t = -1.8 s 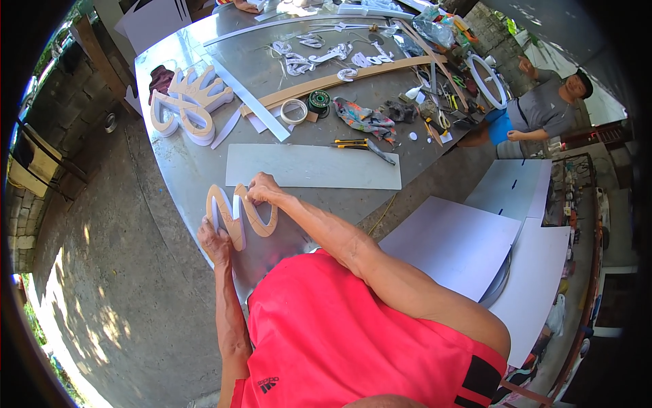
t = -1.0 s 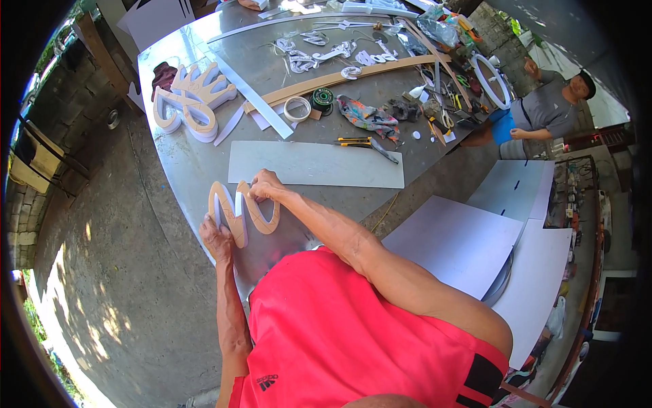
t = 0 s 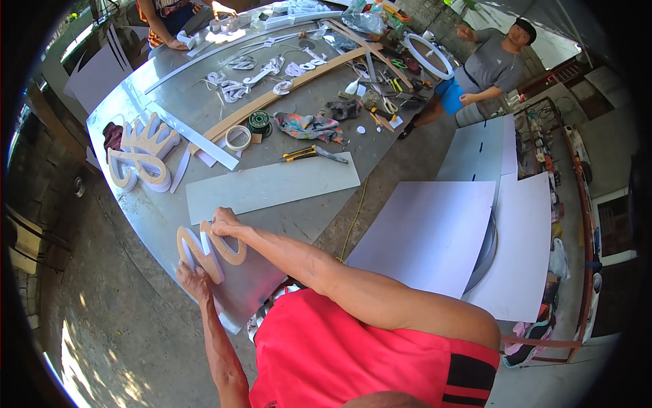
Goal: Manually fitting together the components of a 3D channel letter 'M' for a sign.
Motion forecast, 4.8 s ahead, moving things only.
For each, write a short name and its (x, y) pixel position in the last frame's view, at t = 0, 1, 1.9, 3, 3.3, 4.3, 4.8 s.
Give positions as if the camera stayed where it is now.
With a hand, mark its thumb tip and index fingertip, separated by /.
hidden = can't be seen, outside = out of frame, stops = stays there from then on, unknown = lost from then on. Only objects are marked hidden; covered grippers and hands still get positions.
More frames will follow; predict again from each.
right hand: (217, 228)/(216, 226) (210, 229)/(213, 226) (212, 229)/(212, 225) (209, 231)/(215, 228) (201, 230)/(214, 228) (210, 227)/(213, 225) (207, 230)/(211, 224)

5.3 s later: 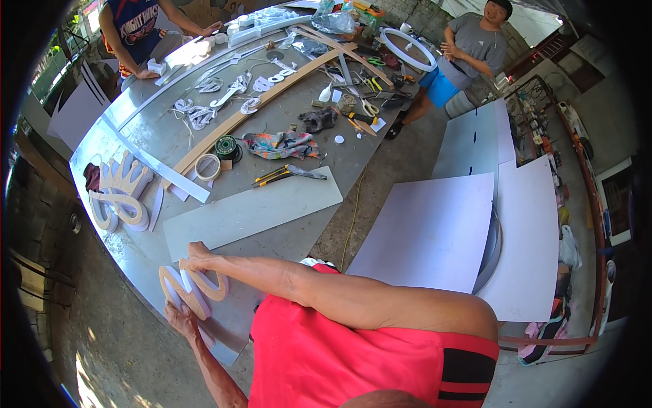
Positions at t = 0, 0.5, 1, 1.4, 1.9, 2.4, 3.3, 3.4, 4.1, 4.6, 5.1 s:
right hand: (190, 263)/(194, 258) (200, 266)/(200, 261) stops

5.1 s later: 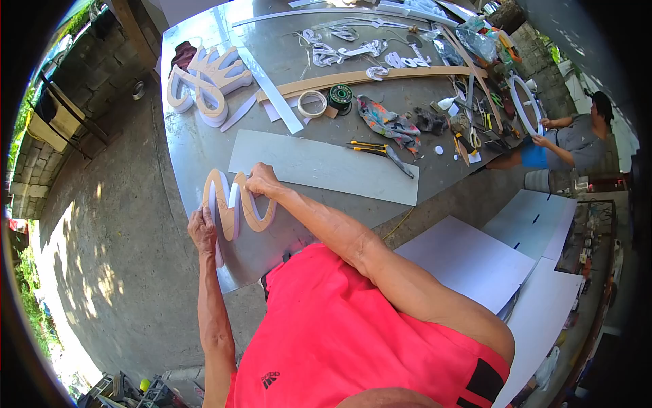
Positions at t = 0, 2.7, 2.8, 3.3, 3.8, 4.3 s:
right hand: (249, 187)/(251, 184) (334, 186)/(330, 171) (333, 186)/(329, 172) (285, 210)/(280, 196) (210, 224)/(218, 224) (216, 220)/(214, 227)

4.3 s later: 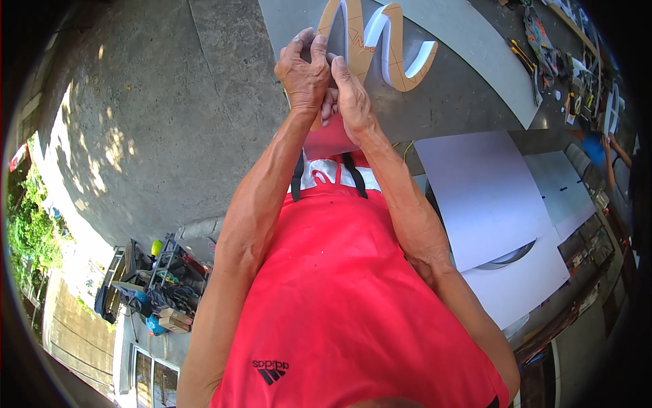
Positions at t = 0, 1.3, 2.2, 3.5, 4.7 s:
tan and white script channel letter M: (367, 49) (355, 58) (347, 53) (362, 66) (362, 68)
left hand: (321, 38)/(312, 33) (306, 49)/(302, 41) (297, 46)/(291, 39) (317, 56)/(311, 42) (324, 68)/(313, 40)
right hand: (340, 60)/(315, 65) (423, 67)/(420, 65) (406, 68)/(415, 65) (417, 69)/(430, 73) (418, 69)/(429, 73)

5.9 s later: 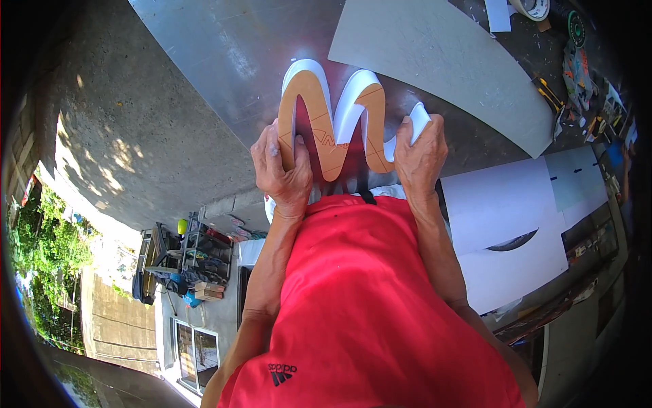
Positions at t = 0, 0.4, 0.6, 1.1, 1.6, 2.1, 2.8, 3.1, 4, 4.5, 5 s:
tan and white script channel letter M: (336, 135) (336, 135) (334, 134) (337, 132) (336, 132) (335, 127) (336, 127) (332, 124) (340, 111) (336, 103) (335, 112)
left hand: (295, 140)/(278, 123) (294, 139)/(276, 123) (292, 138)/(273, 124) (292, 137)/(272, 124) (292, 136)/(272, 123) (293, 130)/(273, 115) (293, 103)/(269, 82) (286, 101)/(277, 86) (336, 110)/(280, 75) (338, 125)/(271, 83) (335, 130)/(272, 96)
right hand: (407, 121)/(421, 123) (405, 119)/(420, 123) (417, 121)/(419, 126) (410, 133)/(418, 116) (411, 132)/(420, 114) (409, 124)/(415, 105) (423, 102)/(418, 101) (425, 96)/(421, 94) (430, 98)/(424, 97) (412, 98)/(411, 87) (411, 108)/(411, 92)

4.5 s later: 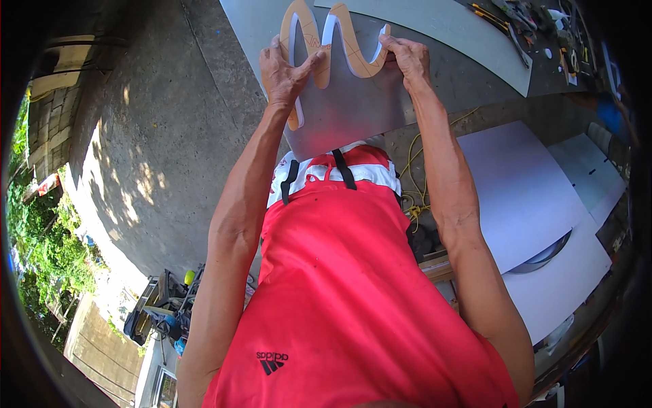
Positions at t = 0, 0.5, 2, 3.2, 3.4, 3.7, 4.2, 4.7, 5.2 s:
tan and white script channel letter M: (326, 49) (326, 54) (356, 70) (344, 56) (343, 56) (333, 55) (329, 60) (326, 55) (330, 47)
left hand: (326, 57)/(281, 38) (325, 63)/(280, 44) (278, 99)/(270, 90) (313, 126)/(285, 101) (316, 121)/(281, 101) (314, 80)/(272, 65) (320, 68)/(273, 55) (315, 24)/(282, 10) (308, 28)/(285, 6)
right hand: (380, 37)/(382, 41) (381, 43)/(383, 43) (405, 51)/(408, 54) (406, 46)/(407, 50) (403, 47)/(405, 51) (397, 50)/(399, 53) (387, 54)/(392, 52) (384, 55)/(388, 51) (383, 61)/(388, 57)

